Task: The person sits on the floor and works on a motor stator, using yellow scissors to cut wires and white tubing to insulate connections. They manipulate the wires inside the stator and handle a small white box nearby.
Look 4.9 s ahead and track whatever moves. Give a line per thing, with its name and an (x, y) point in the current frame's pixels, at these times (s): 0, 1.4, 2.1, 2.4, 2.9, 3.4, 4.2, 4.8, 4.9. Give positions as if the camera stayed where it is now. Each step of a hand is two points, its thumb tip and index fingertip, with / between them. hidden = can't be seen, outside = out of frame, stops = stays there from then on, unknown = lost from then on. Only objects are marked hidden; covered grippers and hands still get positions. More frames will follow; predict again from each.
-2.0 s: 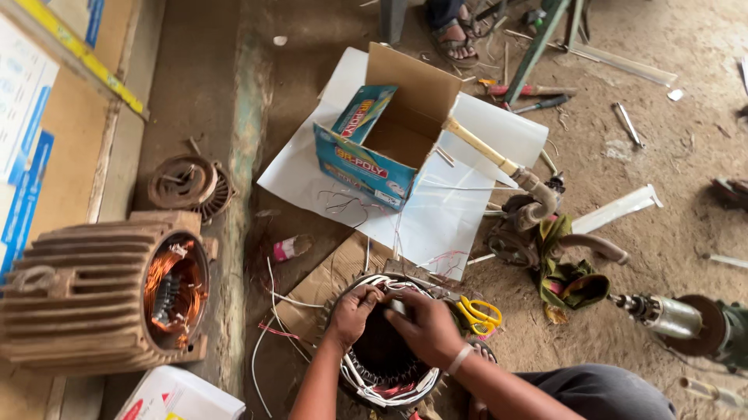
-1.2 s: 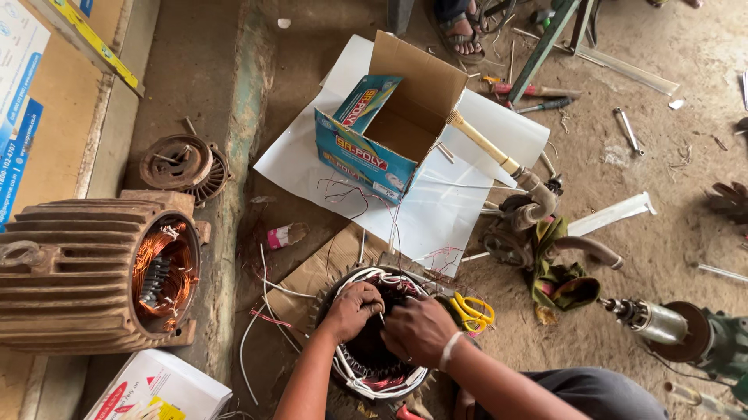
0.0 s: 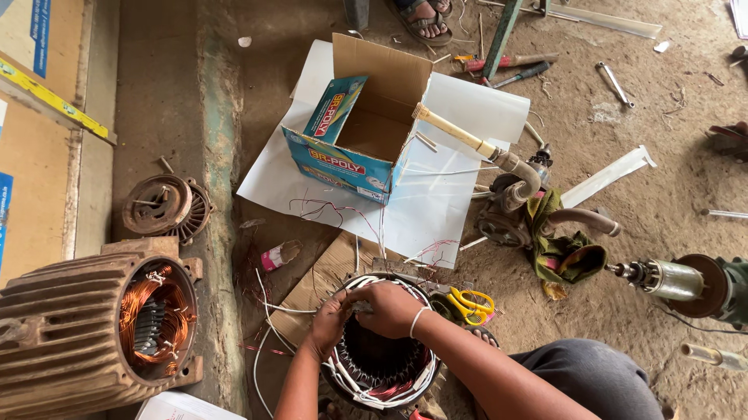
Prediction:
white-sleeved copper lead wire: (348, 306) (387, 299) (336, 305) stops
left hand: (354, 306)/(365, 298) (377, 299)/(374, 301) (302, 356)/(280, 340) (320, 360)/(337, 353) (333, 355)/(348, 350) (344, 345)/(342, 349) stops
right hand: (362, 319)/(345, 304) (401, 306)/(401, 296) (371, 379)/(371, 376) (354, 362)/(353, 355) (341, 373)/(350, 362) (357, 380)/(368, 367) (358, 381)/(368, 364) (366, 381)/(371, 369) (360, 377)/(365, 361)

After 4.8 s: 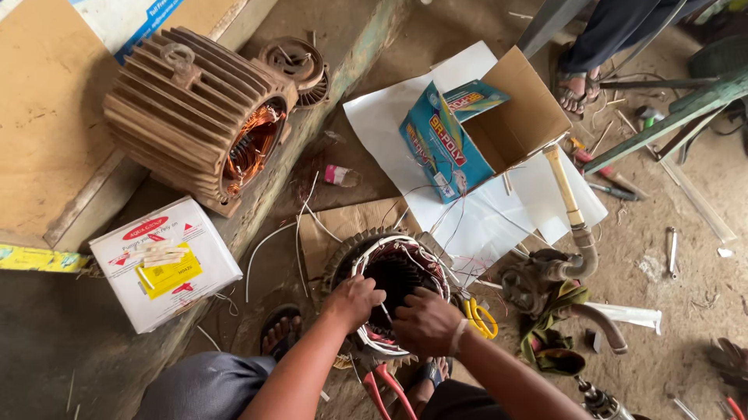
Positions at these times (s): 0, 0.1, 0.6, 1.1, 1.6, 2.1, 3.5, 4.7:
right hand: (394, 336)/(405, 330) (396, 329)/(408, 321) (397, 327)/(414, 320) (421, 324)/(415, 313) (402, 322)/(401, 304) (391, 317)/(387, 300) (395, 317)/(392, 304) (405, 310)/(402, 294)

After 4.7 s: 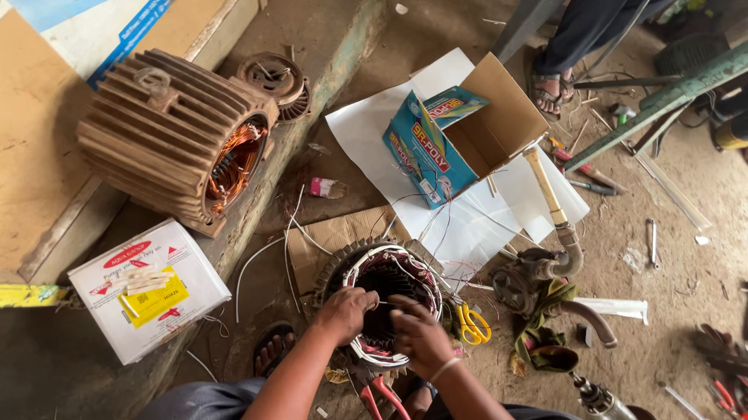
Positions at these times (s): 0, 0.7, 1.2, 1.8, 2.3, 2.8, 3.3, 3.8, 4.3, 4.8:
small metal scraping blade: hidden hidden hidden (423, 339) (382, 319) (394, 314) hidden hidden hidden hidden
white-sleeved copper lead wire: (382, 303) (377, 310) (379, 307) (380, 310) (373, 309) (376, 305) (374, 307) (380, 313) (380, 317) (371, 317)
left hand: (359, 300)/(372, 305) (373, 301)/(371, 304) (373, 298)/(370, 303) (376, 301)/(374, 304) (374, 302)/(372, 306) (374, 297)/(371, 302) (375, 299)/(373, 303) stops
right hand: (395, 316)/(391, 300) (428, 349)/(416, 321) (446, 393)/(422, 376) (420, 347)/(408, 333) (377, 330)/(372, 314) (383, 322)/(381, 307) (382, 323)/(378, 309) (389, 324)/(397, 314) (386, 339)/(398, 324) (378, 333)/(388, 321)

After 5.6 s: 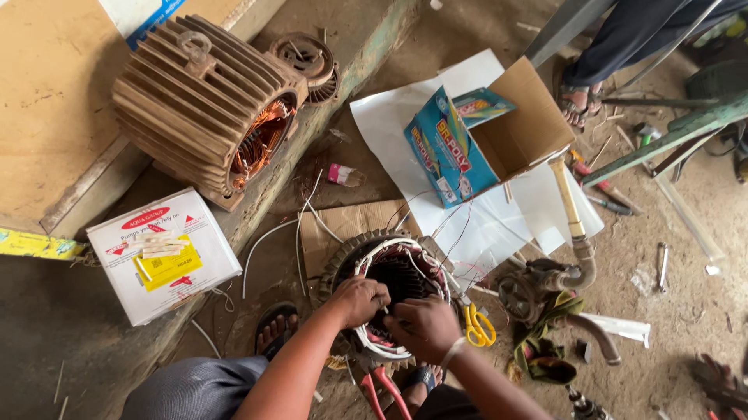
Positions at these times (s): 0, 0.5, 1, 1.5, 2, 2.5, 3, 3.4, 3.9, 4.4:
small metal scraping blade: hidden hidden (400, 328) hidden hidden hidden (398, 309) (401, 313) (411, 308) hidden
right hand: (384, 319)/(406, 326) (416, 327)/(422, 328) (395, 328)/(392, 313) (410, 308)/(405, 299) (408, 307)/(401, 298) (403, 311)/(398, 297) (389, 317)/(385, 302) (392, 319)/(391, 304) (404, 314)/(402, 299) (395, 316)/(408, 306)

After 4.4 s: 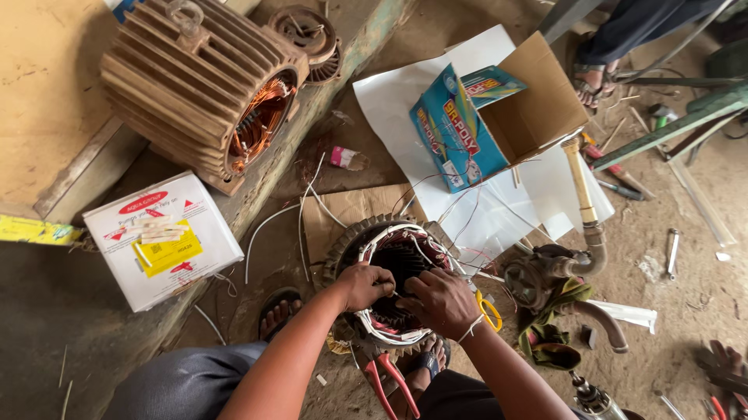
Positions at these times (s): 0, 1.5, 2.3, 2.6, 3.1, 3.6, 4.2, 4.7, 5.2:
small metal scraping blade: hidden (434, 322) (410, 296) hidden hidden hidden (403, 292) (419, 293) (412, 293)
right hand: (399, 304)/(413, 294) (413, 324)/(418, 317) (398, 305)/(407, 285) (393, 289)/(410, 302) (393, 295)/(410, 301) (432, 329)/(423, 313) (399, 297)/(397, 281) (411, 300)/(410, 281) (406, 302)/(405, 284)

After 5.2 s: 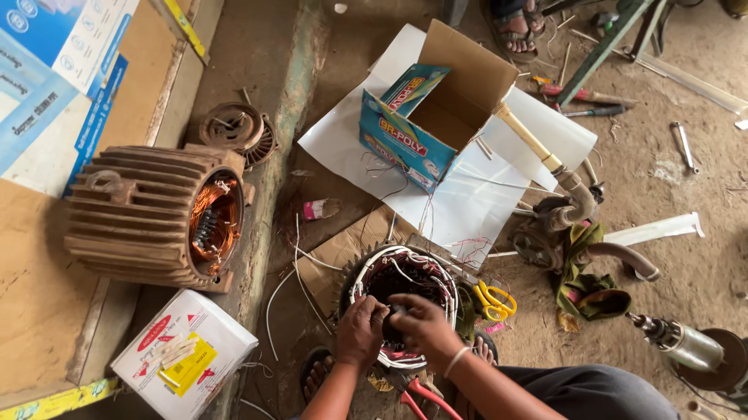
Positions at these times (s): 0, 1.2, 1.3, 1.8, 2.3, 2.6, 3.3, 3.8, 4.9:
white-sleeved copper lead wire: (387, 308) (381, 312) (377, 312) (382, 313) (380, 315) (385, 318) (386, 326) (387, 327) (391, 310)
left hand: (384, 308)/(379, 311) (381, 313)/(383, 319) (382, 314)/(385, 316) (383, 308)/(384, 309) (383, 315)/(385, 316) (384, 317)/(386, 318) (386, 324)/(387, 321) (386, 324)/(387, 322) (382, 314)/(383, 310)
right hand: (394, 320)/(390, 303) (397, 325)/(386, 313) (393, 333)/(383, 316) (391, 325)/(388, 308) (392, 334)/(383, 320) (422, 323)/(415, 303) (396, 343)/(410, 341) (396, 343)/(405, 330) (401, 314)/(398, 303)

